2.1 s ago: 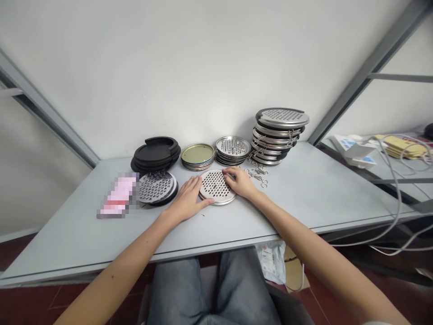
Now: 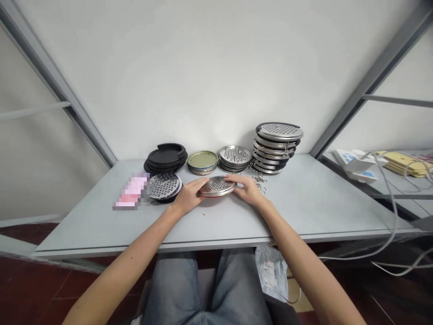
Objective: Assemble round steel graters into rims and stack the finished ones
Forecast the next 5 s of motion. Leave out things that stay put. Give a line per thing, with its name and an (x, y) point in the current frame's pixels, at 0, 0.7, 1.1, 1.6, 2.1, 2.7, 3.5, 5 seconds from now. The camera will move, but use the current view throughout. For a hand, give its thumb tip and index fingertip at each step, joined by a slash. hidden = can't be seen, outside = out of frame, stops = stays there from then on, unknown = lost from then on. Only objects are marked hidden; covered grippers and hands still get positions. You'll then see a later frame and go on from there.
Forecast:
left hand: (207, 193)/(210, 181) (208, 191)/(210, 177) (204, 188)/(210, 182) (211, 199)/(218, 186) (212, 205)/(218, 189) (214, 200)/(217, 186) (190, 151)/(185, 149) (174, 163)/(165, 150)
right hand: (231, 186)/(224, 180) (224, 190)/(220, 182) (229, 184)/(226, 173) (234, 189)/(225, 177) (224, 190)/(221, 181) (227, 185)/(225, 175) (224, 187)/(224, 175) (206, 169)/(199, 157)

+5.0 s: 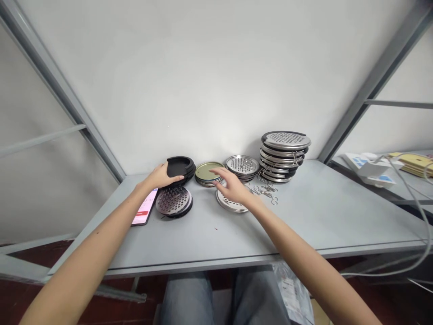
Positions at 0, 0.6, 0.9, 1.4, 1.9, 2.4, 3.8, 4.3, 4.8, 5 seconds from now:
black plastic rim holder: (177, 166) (177, 166) (189, 156) (212, 192) (219, 207) (221, 210) (219, 202) (224, 206) stops
left hand: (183, 176)/(173, 163) (180, 177)/(173, 166) (179, 177)/(170, 168) (191, 172)/(201, 168) (210, 191)/(216, 181) (202, 207)/(216, 187) (227, 200)/(221, 187) (226, 209)/(219, 185) (224, 213)/(221, 192) (224, 214)/(222, 195)
right hand: (216, 182)/(208, 170) (192, 172)/(188, 167) (203, 162)/(200, 159) (239, 187)/(229, 189) (240, 188)/(231, 181) (246, 196)/(241, 194) (244, 210)/(236, 198) (239, 215)/(229, 208) (245, 213)/(233, 206) (244, 217)/(232, 208)

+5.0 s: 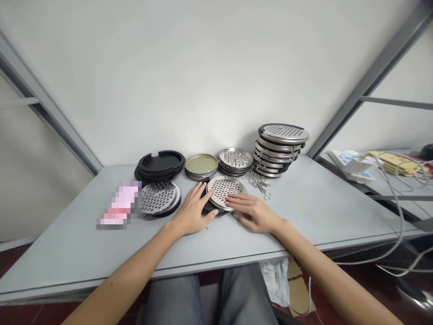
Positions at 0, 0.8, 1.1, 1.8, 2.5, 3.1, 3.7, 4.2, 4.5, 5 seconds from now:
black plastic rim holder: (212, 204) (213, 204) (215, 207) (217, 207) (217, 208) (216, 206) (215, 205) (217, 200) (218, 196) (219, 191)
left hand: (216, 211)/(214, 191) (216, 210)/(206, 182) (218, 214)/(205, 181) (219, 218)/(207, 183) (219, 224)/(210, 188) (218, 219)/(211, 189) (217, 219)/(214, 190) (217, 210)/(216, 189) (213, 205)/(212, 185) (211, 201)/(214, 187)
right hand: (237, 215)/(224, 206) (233, 185)/(230, 178) (232, 191)/(228, 179) (238, 213)/(229, 182) (235, 218)/(227, 182) (232, 217)/(226, 183) (235, 211)/(229, 183) (235, 196)/(232, 178) (240, 189)/(236, 178) (237, 191)/(237, 179)

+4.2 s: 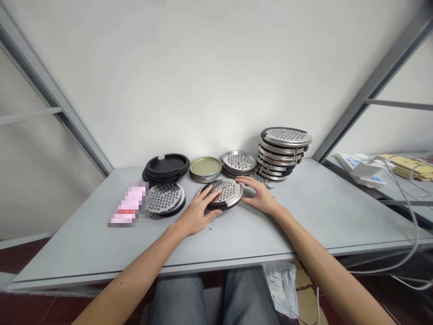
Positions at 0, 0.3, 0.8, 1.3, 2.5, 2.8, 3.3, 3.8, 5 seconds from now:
black plastic rim holder: (221, 201) (222, 198) (223, 192) (221, 189) (219, 192) (218, 197) (215, 204) stops
left hand: (220, 211)/(220, 190) (217, 205)/(216, 187) (214, 202)/(218, 188) (211, 198)/(214, 188) (213, 201)/(217, 192) (217, 209)/(219, 198) (220, 220)/(221, 206) (218, 213)/(214, 193) (217, 209)/(215, 193)
right hand: (239, 198)/(235, 180) (243, 191)/(239, 179) (240, 193)/(240, 180) (240, 193)/(240, 176) (238, 202)/(236, 178) (238, 204)/(234, 183) (238, 209)/(233, 185) (245, 189)/(241, 183) (255, 186)/(252, 185)

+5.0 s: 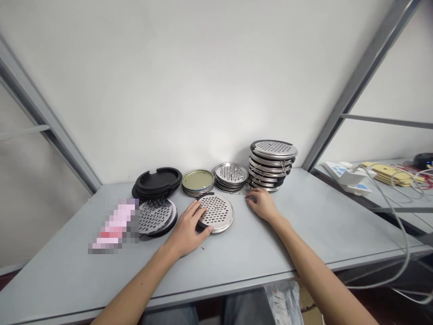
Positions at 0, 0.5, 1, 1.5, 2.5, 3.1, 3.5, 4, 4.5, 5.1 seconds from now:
black plastic rim holder: (208, 218) (208, 220) (212, 211) (219, 212) stops
left hand: (209, 226)/(207, 209) (212, 236)/(208, 209) (206, 218)/(208, 208) (206, 216)/(198, 195) (203, 216)/(204, 203) (213, 233)/(210, 204) (214, 233)/(210, 210) (220, 231)/(214, 209) (221, 227)/(216, 206) (209, 210)/(210, 201)
right hand: (248, 198)/(245, 198) (244, 201)/(245, 202) (232, 209)/(228, 197) (232, 199)/(229, 199) (230, 209)/(226, 200) (239, 202)/(238, 192) (238, 202)/(235, 200) (238, 201)/(235, 199) (236, 199)/(233, 201) (230, 195)/(224, 187)

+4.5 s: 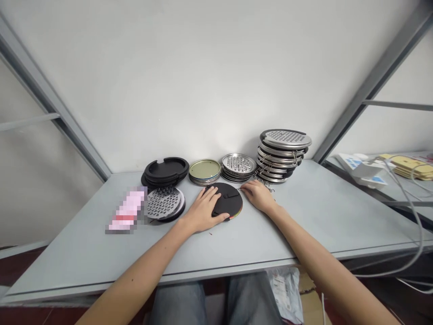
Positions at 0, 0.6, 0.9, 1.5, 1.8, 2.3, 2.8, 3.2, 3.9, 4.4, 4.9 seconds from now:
small metal hook: hidden (235, 181) (215, 183) (217, 193) (216, 194) (217, 195) (217, 194) (216, 194) (216, 190) (216, 195) (231, 185)
left hand: (228, 214)/(223, 194) (216, 198)/(218, 189) (211, 194)/(213, 188) (211, 196)/(214, 198) (212, 196)/(215, 198) (216, 199)/(217, 196) (215, 197)/(217, 195) (214, 196)/(216, 196) (213, 196)/(215, 191) (214, 198)/(217, 197) (216, 201)/(213, 189)
right hand: (243, 189)/(239, 190) (238, 184)/(232, 176) (220, 188)/(215, 178) (221, 191)/(219, 189) (220, 194)/(218, 192) (220, 193)/(220, 193) (220, 194)/(217, 190) (220, 194)/(216, 194) (222, 191)/(220, 191) (221, 193)/(218, 191) (234, 176)/(232, 177)

